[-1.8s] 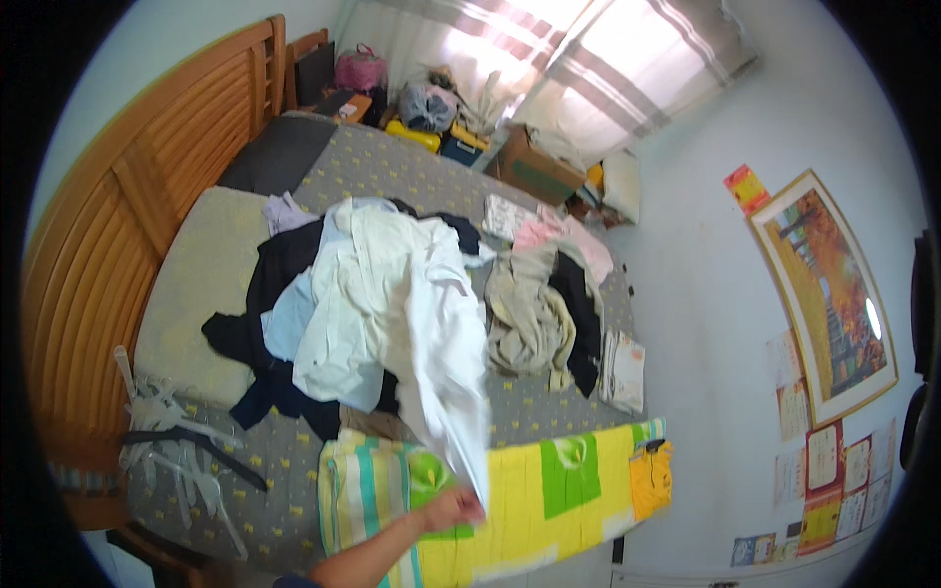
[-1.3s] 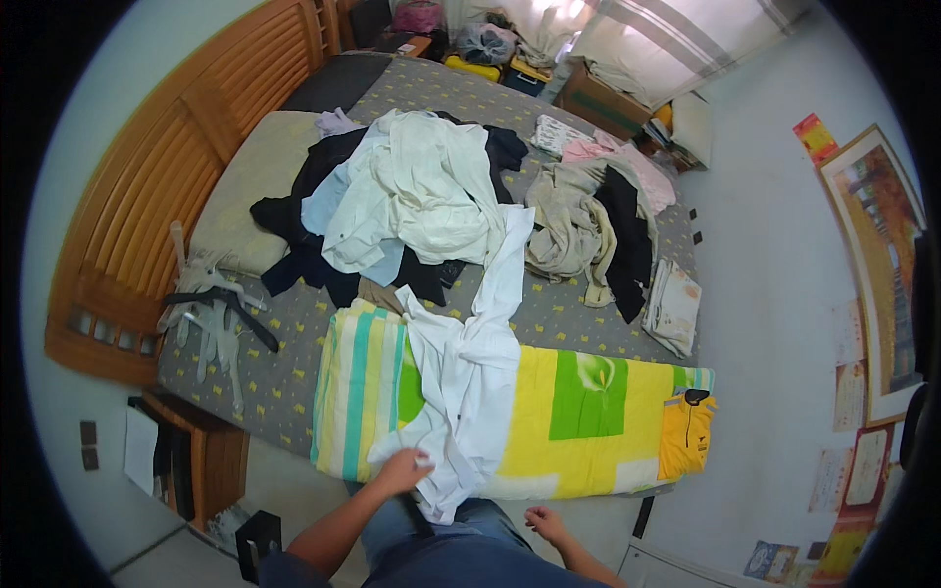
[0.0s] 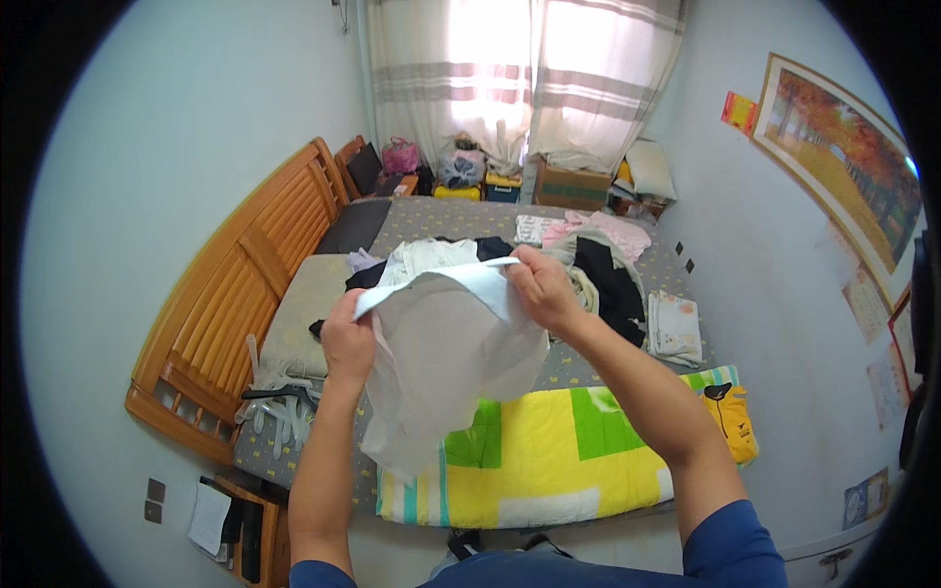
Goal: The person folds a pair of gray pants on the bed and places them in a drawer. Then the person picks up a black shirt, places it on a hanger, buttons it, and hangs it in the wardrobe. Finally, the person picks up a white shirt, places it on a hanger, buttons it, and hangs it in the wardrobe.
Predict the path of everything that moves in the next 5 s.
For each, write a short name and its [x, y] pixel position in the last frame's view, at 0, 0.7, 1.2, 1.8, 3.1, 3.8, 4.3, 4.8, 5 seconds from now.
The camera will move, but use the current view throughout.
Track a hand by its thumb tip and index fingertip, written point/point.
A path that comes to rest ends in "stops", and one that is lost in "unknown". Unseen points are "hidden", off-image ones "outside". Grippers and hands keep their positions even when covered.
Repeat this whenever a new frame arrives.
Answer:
white button-up shirt: [441, 350] [629, 469] [576, 488] [557, 446] [543, 459] [565, 456] [549, 462] [541, 462] [541, 462]
left hand: [366, 306]/[365, 294] [370, 454]/[353, 429] [481, 447]/[464, 448] [493, 379]/[485, 379] [445, 499]/[438, 506] [460, 488]/[452, 493] [463, 488]/[456, 496] [384, 454]/[383, 460] [354, 442]/[354, 447]
right hand: [512, 263]/[510, 272] [803, 327]/[780, 325] [675, 389]/[675, 394] [650, 362]/[652, 372] [622, 496]/[620, 495] [675, 472]/[682, 469] [605, 479]/[608, 459] [590, 510]/[597, 503] [543, 529]/[549, 527]

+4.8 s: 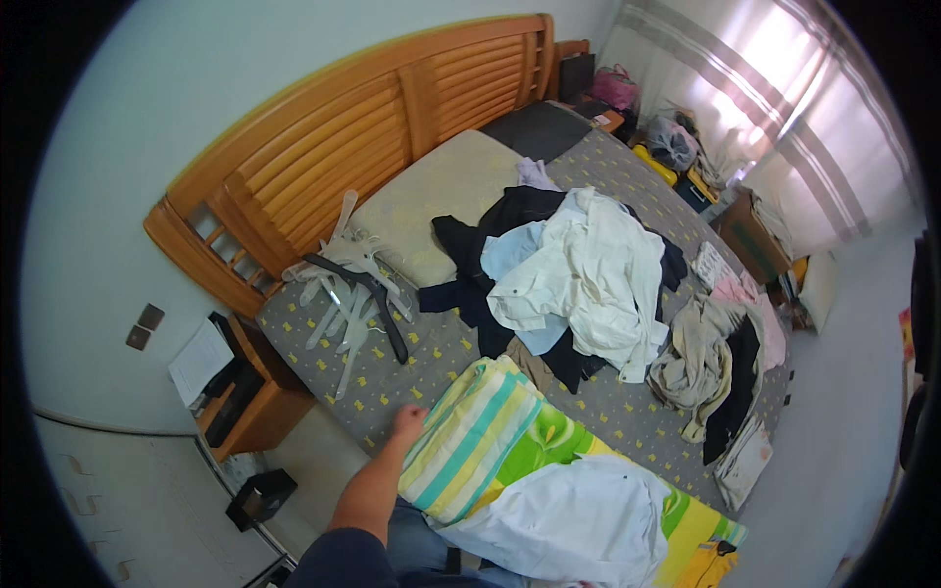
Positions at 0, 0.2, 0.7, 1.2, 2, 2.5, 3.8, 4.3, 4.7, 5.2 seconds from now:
white button-up shirt: [573, 522] [573, 522] [573, 522] [573, 522] [573, 522] [580, 528] [598, 559] [663, 577] outside hidden
translucent white plastic hanger: hidden hidden hidden [380, 236] [618, 518] [602, 519] [613, 518] [709, 539] [795, 564] hidden
left hand: [436, 413]/[431, 415] [411, 376]/[407, 379] [390, 271]/[386, 284] [392, 266]/[396, 262] [523, 533]/[526, 510] [551, 473]/[543, 468] [576, 535]/[571, 523] [666, 563]/[676, 548] outside/[773, 575] unknown
right hand: outside/[581, 585] outside outside [525, 577]/[528, 577] [597, 559]/[596, 563] [622, 547]/[623, 548] [640, 540]/[644, 533] outside outside outside

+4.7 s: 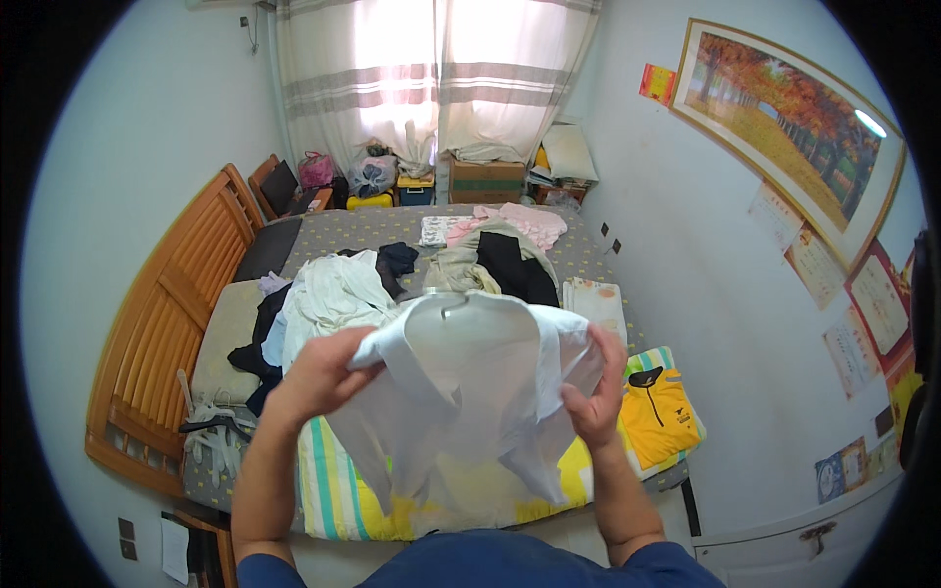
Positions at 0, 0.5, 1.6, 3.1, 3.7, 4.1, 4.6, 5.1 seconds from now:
white button-up shirt: [470, 400] [258, 342] [496, 462] [503, 450] stops
translucent white plastic hanger: [460, 315] [251, 260] [573, 436] stops
left hand: [376, 371]/[382, 339] [203, 275]/[212, 243] [526, 430]/[530, 417] [523, 443]/[520, 442] stops
right hand: [541, 390]/[588, 335] [335, 406]/[342, 365] [552, 478]/[557, 473] [531, 449]/[527, 450] stops

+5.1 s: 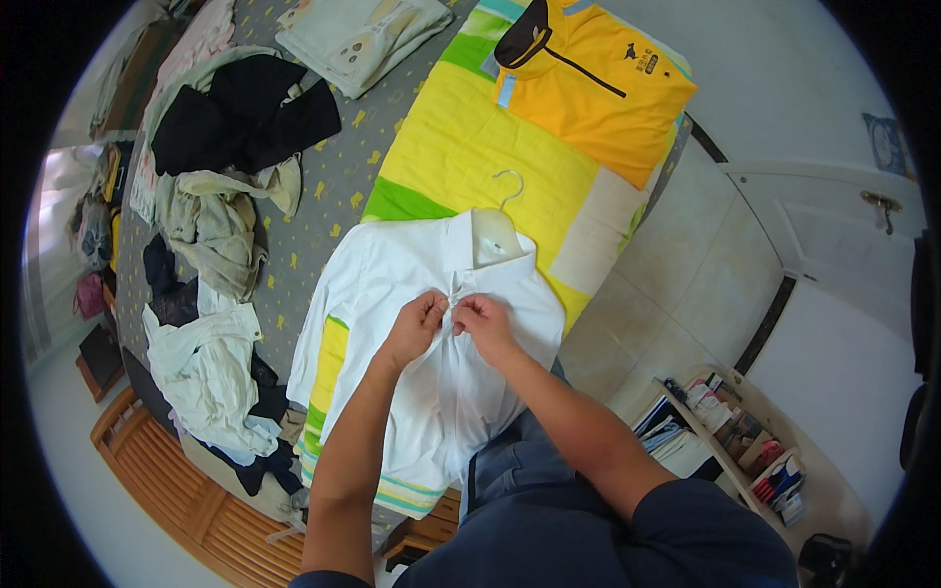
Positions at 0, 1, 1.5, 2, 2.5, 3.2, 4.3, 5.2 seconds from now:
white button-up shirt: [438, 345] [433, 325] [437, 332] [434, 332] [430, 331] [431, 328] [433, 333] [426, 342]
left hand: [446, 306]/[446, 309] [444, 332]/[441, 326] [438, 338]/[434, 336] [433, 346]/[431, 347] [438, 342]/[439, 347] [433, 339]/[433, 341] [435, 357]/[431, 354] [426, 380]/[429, 380]
right hand: [454, 310]/[456, 312] [450, 336]/[457, 341] [449, 339]/[451, 343] [445, 344]/[440, 342] [443, 345]/[446, 344] [443, 342]/[444, 344] [454, 371]/[453, 373] [437, 380]/[433, 377]

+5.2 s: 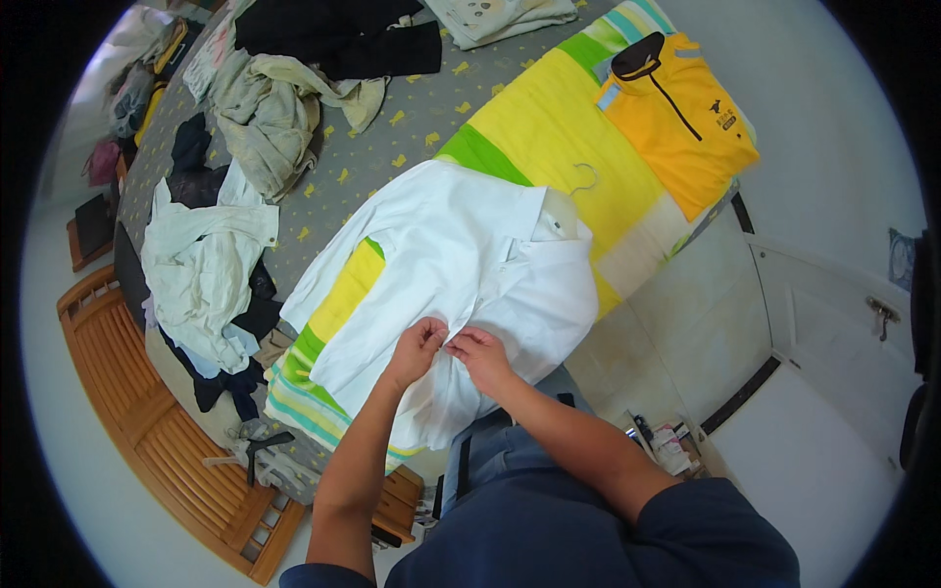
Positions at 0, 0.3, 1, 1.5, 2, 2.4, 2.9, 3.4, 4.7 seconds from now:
left hand: [443, 332]/[445, 334] [451, 327]/[454, 333] [444, 323]/[446, 324] [446, 323]/[447, 316] [447, 327]/[440, 314] [448, 327]/[441, 318] [445, 331]/[437, 320] [446, 330]/[437, 322] [455, 374]/[449, 360]
right hand: [456, 334]/[452, 331] [457, 334]/[460, 334] [450, 333]/[456, 333] [452, 333]/[458, 333] [456, 334]/[459, 332] [457, 330]/[455, 330] [453, 332]/[457, 332] [455, 334]/[458, 336] [465, 348]/[471, 351]

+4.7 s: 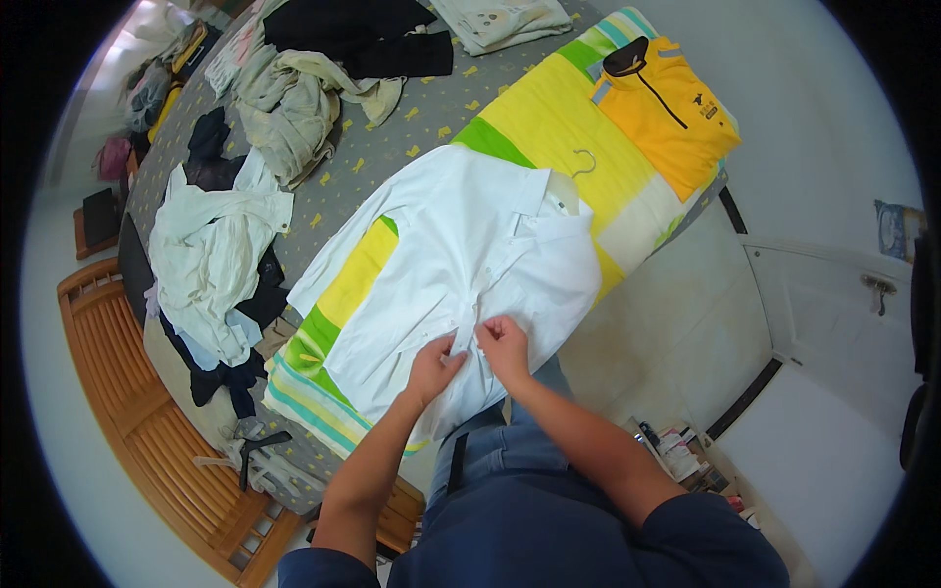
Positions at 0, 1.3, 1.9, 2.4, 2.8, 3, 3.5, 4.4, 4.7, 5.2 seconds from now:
left hand: [464, 353]/[457, 340] [462, 318]/[461, 312] [430, 338]/[430, 334] [435, 338]/[436, 338] [439, 336]/[437, 339] [442, 336]/[440, 338] [447, 333]/[445, 336] [447, 346]/[441, 327] [393, 356]/[386, 332] [367, 375]/[361, 367]
right hand: [474, 326]/[480, 330] [476, 358]/[475, 354] [439, 343]/[439, 343] [443, 347]/[444, 345] [446, 345]/[448, 341] [449, 341]/[447, 342] [449, 341]/[454, 342] [451, 331]/[455, 340] [435, 364]/[452, 363] [441, 362]/[461, 352]

